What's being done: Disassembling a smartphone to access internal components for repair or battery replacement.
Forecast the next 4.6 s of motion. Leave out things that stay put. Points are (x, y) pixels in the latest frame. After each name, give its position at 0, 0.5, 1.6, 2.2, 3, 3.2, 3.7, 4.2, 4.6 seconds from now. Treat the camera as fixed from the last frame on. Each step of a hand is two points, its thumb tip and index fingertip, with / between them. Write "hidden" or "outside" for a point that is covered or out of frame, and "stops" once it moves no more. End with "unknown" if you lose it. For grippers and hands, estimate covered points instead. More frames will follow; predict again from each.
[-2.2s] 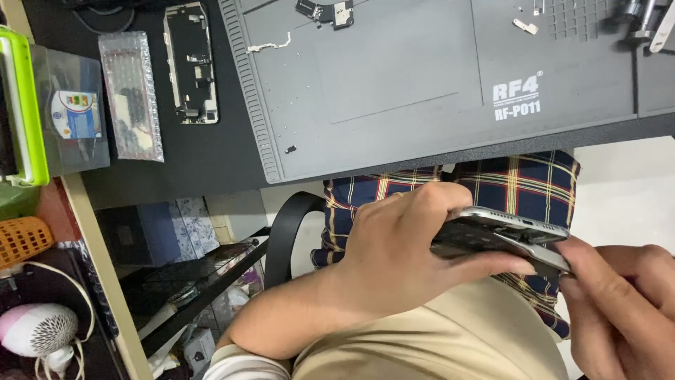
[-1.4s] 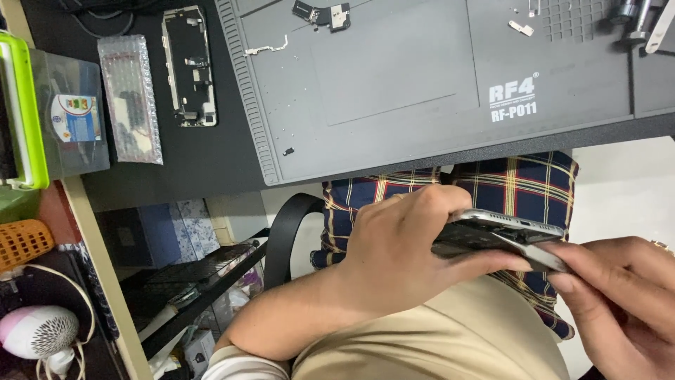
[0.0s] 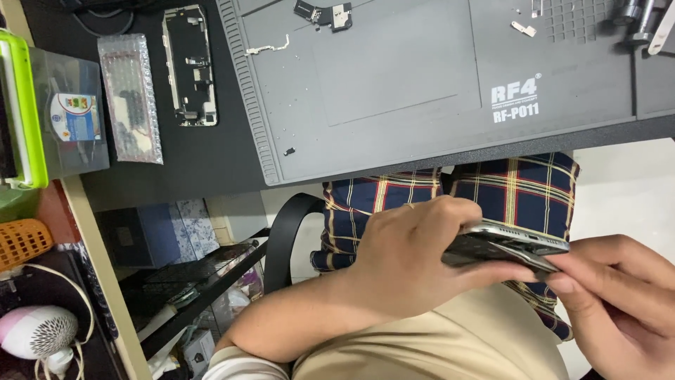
opened silver smartphone: (504, 245) (498, 237) (499, 243) (499, 243) (471, 254) (466, 275) (461, 303) (460, 311) (460, 312)
metal tweezers: (538, 262) (579, 283) (567, 274) (564, 275) (592, 328) (625, 341) (626, 349) stops
black pry tool with flat metal blade: hidden hidden (552, 278) (553, 279) (548, 291) (551, 303) (549, 322) (549, 328) (546, 329)
left hand: (518, 281)/(469, 212) (514, 281)/(465, 203) (522, 280)/(459, 209) (520, 281)/(458, 211) (498, 285)/(433, 258) (480, 295)/(433, 268) (443, 280)/(418, 289) (444, 295)/(424, 293) (446, 289)/(426, 289)
right hand: (557, 276)/(550, 253) (590, 303)/(582, 267) (595, 301)/(596, 276) (594, 301)/(595, 277) (526, 287)/(520, 250) (539, 307)/(504, 269) (544, 310)/(500, 298) (530, 312)/(500, 307) (532, 316)/(499, 310)

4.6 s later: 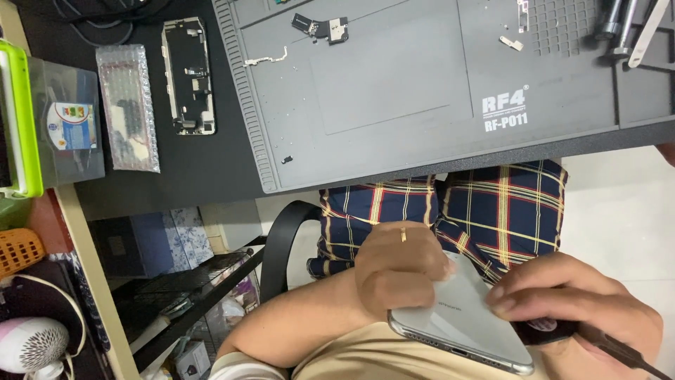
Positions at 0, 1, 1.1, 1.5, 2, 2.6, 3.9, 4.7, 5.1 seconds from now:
opened silver smartphone: (461, 316) (458, 318) (459, 318) (459, 319) (461, 320) (486, 228) (472, 237) (486, 247) (483, 230)
metal tweezers: (617, 349) (611, 348) (612, 348) (611, 349) (612, 349) (632, 223) (605, 224) (625, 272) (643, 315)
black pry tool with flat metal blade: (544, 330) (540, 332) (540, 332) (540, 333) (541, 333) (555, 217) (542, 239) (554, 264) (565, 262)
left hand: (447, 293)/(427, 293) (435, 297)/(428, 292) (435, 295)/(429, 291) (439, 293)/(427, 291) (445, 295)/(427, 291) (456, 191)/(476, 162) (434, 177)/(439, 207) (446, 193)/(463, 210) (447, 192)/(445, 214)
right hand: (530, 318)/(498, 314) (524, 318)/(493, 315) (525, 319)/(494, 314) (526, 320)/(494, 315) (524, 317)/(495, 316) (558, 222)/(565, 224) (549, 242)/(523, 219) (543, 269)/(539, 240) (567, 264)/(601, 314)

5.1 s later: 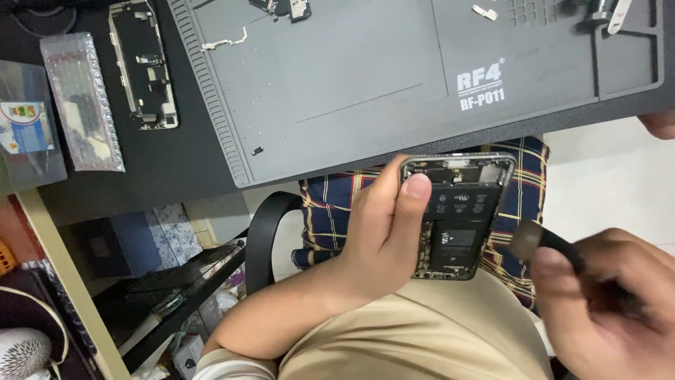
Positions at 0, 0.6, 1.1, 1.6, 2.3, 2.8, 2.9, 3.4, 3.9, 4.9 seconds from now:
opened silver smartphone: (456, 218) (451, 223) (455, 216) (451, 214) (443, 232) (437, 240) (442, 224) (454, 216) (452, 231) (465, 321)
metal tweezers: (620, 296) (583, 264) (543, 257) (580, 217) (573, 210) (571, 230) (567, 230) (558, 227) (570, 202) (604, 307)
black pry tool with flat metal blade: (543, 244) (519, 233) (509, 217) (515, 207) (510, 235) (505, 248) (514, 224) (509, 199) (520, 218) (539, 315)
left hand: (416, 180)/(418, 202) (408, 173)/(412, 205) (421, 188)/(441, 176) (411, 176)/(415, 201) (399, 176)/(435, 158) (394, 180)/(418, 184) (396, 181)/(428, 167) (420, 185)/(436, 168) (412, 181)/(435, 186) (411, 343)/(462, 305)
right hand: (544, 246)/(579, 296) (526, 231)/(549, 281) (512, 220)/(529, 252) (514, 210)/(520, 196) (527, 239)/(501, 216) (512, 250)/(494, 230) (509, 228)/(505, 221) (516, 195)/(538, 242) (529, 224)/(510, 194) (535, 316)/(487, 301)

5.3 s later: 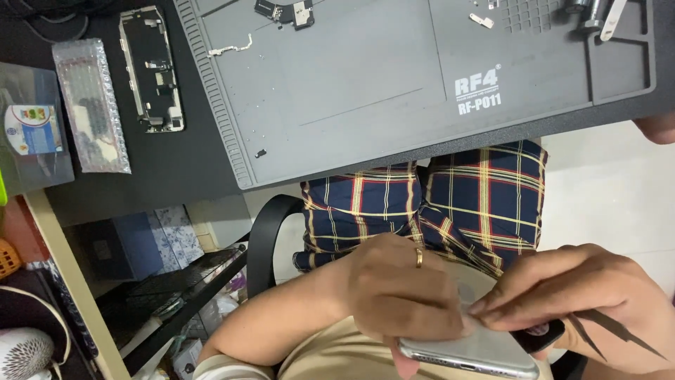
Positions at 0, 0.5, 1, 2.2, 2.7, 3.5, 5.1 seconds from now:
opened silver smartphone: (469, 338) (469, 343) (466, 343) (429, 204) (463, 216) (358, 171) (435, 246)
metal tweezers: (603, 329) (603, 332) (600, 332) (528, 236) (575, 245) (516, 184) hidden
black pry tool with flat metal blade: (539, 335) (538, 339) (536, 339) (478, 237) (514, 262) (400, 171) (472, 299)
left hand: (410, 373)/(465, 321) (436, 358)/(461, 325) (409, 376)/(458, 325) (481, 251)/(412, 127) (520, 268)/(446, 185) (392, 185)/(331, 151) (452, 286)/(447, 215)
right hand: (521, 339)/(485, 314) (519, 351)/(485, 318) (517, 355)/(483, 321) (478, 259)/(459, 222) (513, 278)/(506, 267) (509, 204)/(488, 177) unknown

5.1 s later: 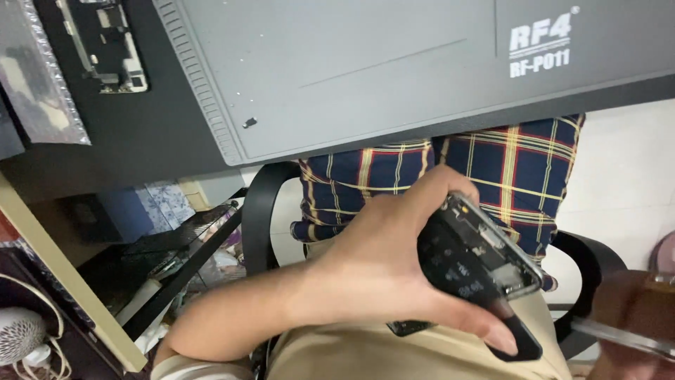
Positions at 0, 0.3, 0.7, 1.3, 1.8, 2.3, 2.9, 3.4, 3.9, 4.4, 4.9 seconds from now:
opened silver smartphone: (466, 264) (502, 310) (505, 322) (505, 321) (504, 321) (503, 317) (498, 311) (496, 308) (495, 307) (499, 313) (497, 313)
metal tweezers: hidden (555, 375) (543, 379) (544, 378) (547, 374) (547, 372) (540, 370) (538, 365) (557, 366) (553, 369) (553, 369)
black pry tool with flat metal blade: (515, 340) outside outside outside outside outside outside stops
left hand: (500, 340)/(476, 214) outside/(488, 254) outside/(486, 261) outside/(489, 259) outside/(489, 262) outside/(486, 257) outside/(477, 254) outside/(476, 253) outside/(478, 245) outside/(480, 252) outside/(479, 254)

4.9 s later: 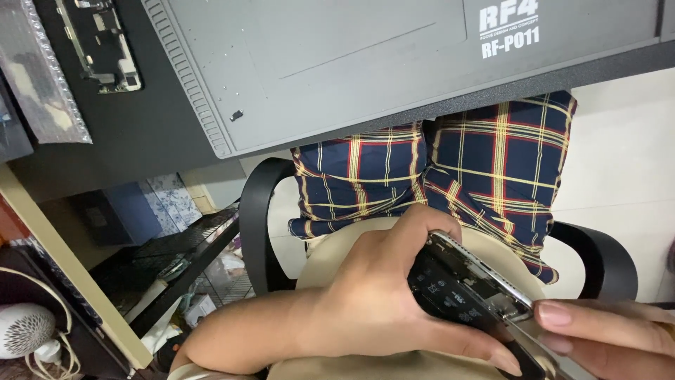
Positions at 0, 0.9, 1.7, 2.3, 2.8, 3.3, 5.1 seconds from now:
opened silver smartphone: (466, 289) (467, 288) (468, 287) (472, 302) (473, 304) (473, 302) (462, 286)
left hand: (491, 356)/(453, 234) (491, 356)/(456, 229) (492, 356)/(456, 232) (497, 367)/(452, 246) (498, 371)/(452, 246) (495, 367)/(453, 242) (494, 354)/(445, 230)
right hand: outside/(545, 302) (577, 373)/(549, 299) outside/(544, 310) outside/(559, 314) outside/(547, 305) outside/(547, 305) (555, 374)/(511, 357)

